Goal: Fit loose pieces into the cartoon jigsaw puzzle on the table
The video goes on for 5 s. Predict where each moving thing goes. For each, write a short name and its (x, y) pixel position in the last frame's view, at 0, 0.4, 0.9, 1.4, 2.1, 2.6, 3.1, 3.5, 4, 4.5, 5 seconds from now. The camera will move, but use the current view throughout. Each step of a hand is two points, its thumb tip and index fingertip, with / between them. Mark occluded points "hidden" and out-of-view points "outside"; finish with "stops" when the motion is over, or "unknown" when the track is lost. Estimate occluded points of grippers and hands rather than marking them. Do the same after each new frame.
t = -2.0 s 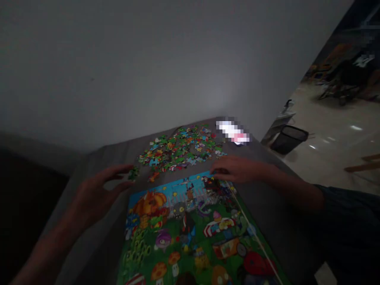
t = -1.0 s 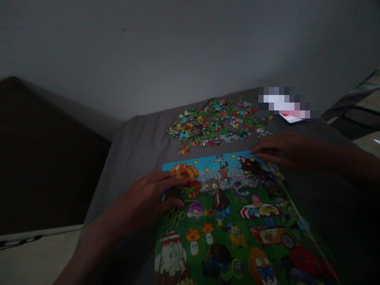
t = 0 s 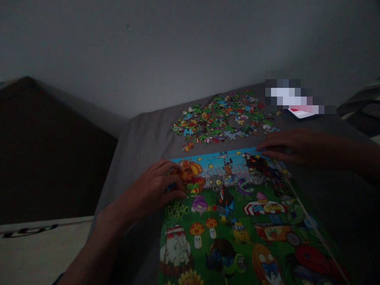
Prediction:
green patterned jigsaw piece: hidden hidden hidden hidden (173, 190) (174, 198) stops
left hand: (184, 195)/(181, 191) (180, 193)/(174, 189) (177, 192)/(165, 188) (177, 193)/(164, 187) (176, 193)/(166, 193) (174, 217)/(169, 195) (173, 206)/(169, 194) (174, 204)/(169, 192) (175, 201)/(169, 190) stops

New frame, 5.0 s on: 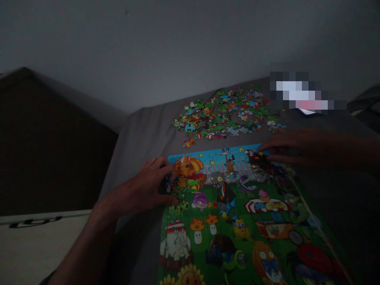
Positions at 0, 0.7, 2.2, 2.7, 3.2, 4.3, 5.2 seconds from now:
left hand: (176, 199)/(171, 185) (176, 198)/(173, 186) (176, 197)/(172, 186) (176, 196)/(177, 185) (178, 198)/(179, 191) (174, 193)/(172, 192) (187, 202)/(182, 201)

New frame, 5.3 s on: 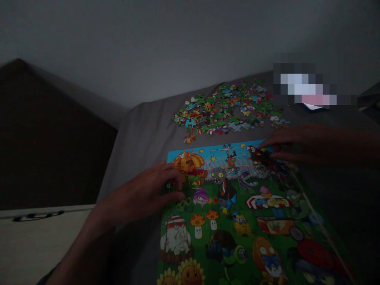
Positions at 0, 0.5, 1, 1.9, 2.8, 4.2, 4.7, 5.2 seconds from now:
left hand: (183, 194)/(179, 194) (173, 194)/(169, 193) (171, 193)/(164, 192) (173, 201)/(166, 196) (175, 200)/(166, 195) (181, 198)/(173, 194) (179, 178)/(175, 177) (175, 129)/(173, 115)

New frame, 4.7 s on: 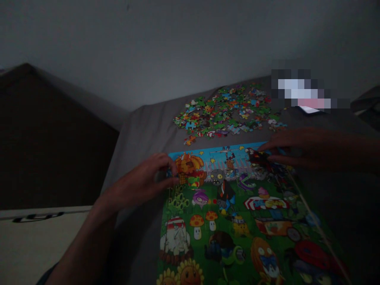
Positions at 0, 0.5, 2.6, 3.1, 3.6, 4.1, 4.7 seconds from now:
green and grey jigsaw piece: hidden hidden (242, 169) (240, 177) (248, 187) (288, 203) (294, 195)
left hand: (179, 179)/(175, 178) (176, 131)/(174, 118) (232, 188)/(234, 173) (236, 186)/(236, 170) (243, 187)/(236, 192) (280, 206)/(279, 207) (280, 196)/(282, 191)
right hand: (272, 155)/(259, 157) (269, 156)/(255, 156) (246, 182)/(226, 166) (245, 178)/(230, 164) (264, 142)/(253, 146) (263, 143)/(248, 145) (265, 143)/(248, 145)

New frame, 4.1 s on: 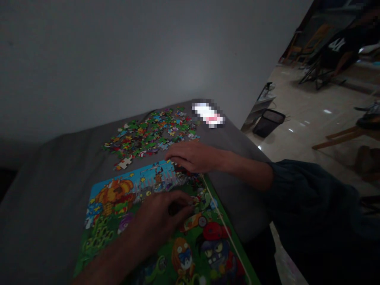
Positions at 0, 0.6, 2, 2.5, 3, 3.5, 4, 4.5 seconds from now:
green and grey jigsaw piece: (195, 203) (204, 194) (202, 196) stops
yellow-green jigsaw piece: (170, 161) hidden (174, 160) (168, 164) (157, 189) (152, 207) (187, 283) (189, 282)
left hand: (190, 207)/(194, 208) (198, 197)/(199, 193) (184, 195)/(193, 191) (127, 184)/(131, 177) (131, 197)/(139, 189) (153, 213)/(155, 215) (149, 207)/(157, 210) (149, 210)/(157, 210)
right hand: (171, 160)/(165, 163) (171, 160)/(163, 164) (170, 155)/(158, 156) (168, 169)/(158, 152) (163, 190)/(156, 189) (157, 208)/(154, 208) outside outside

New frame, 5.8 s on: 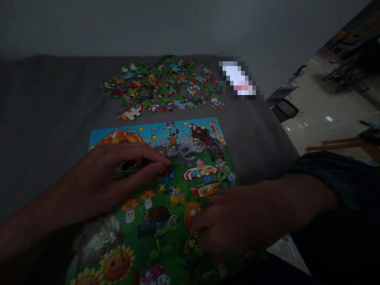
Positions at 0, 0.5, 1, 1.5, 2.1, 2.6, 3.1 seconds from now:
yellow-green jigsaw piece: (195, 235) (195, 245) hidden hidden hidden hidden hidden
blue jigsaw piece with pale back: (132, 113) (132, 113) (130, 114) (114, 108) hidden hidden hidden
multicolored jigsaw piece: hidden hidden hidden hidden (108, 89) (108, 88) (173, 124)
left hand: (160, 168)/(168, 169) (130, 133)/(136, 133) (119, 117)/(118, 108) (109, 101)/(116, 107) (98, 94)/(101, 81) (104, 96)/(105, 78) (152, 151)/(166, 132)
right hand: (217, 253)/(213, 250) (191, 213)/(187, 209) (186, 145)/(180, 148) (183, 145)/(180, 150) (184, 145)/(179, 151) (185, 145)/(180, 151) (185, 132)/(171, 119)

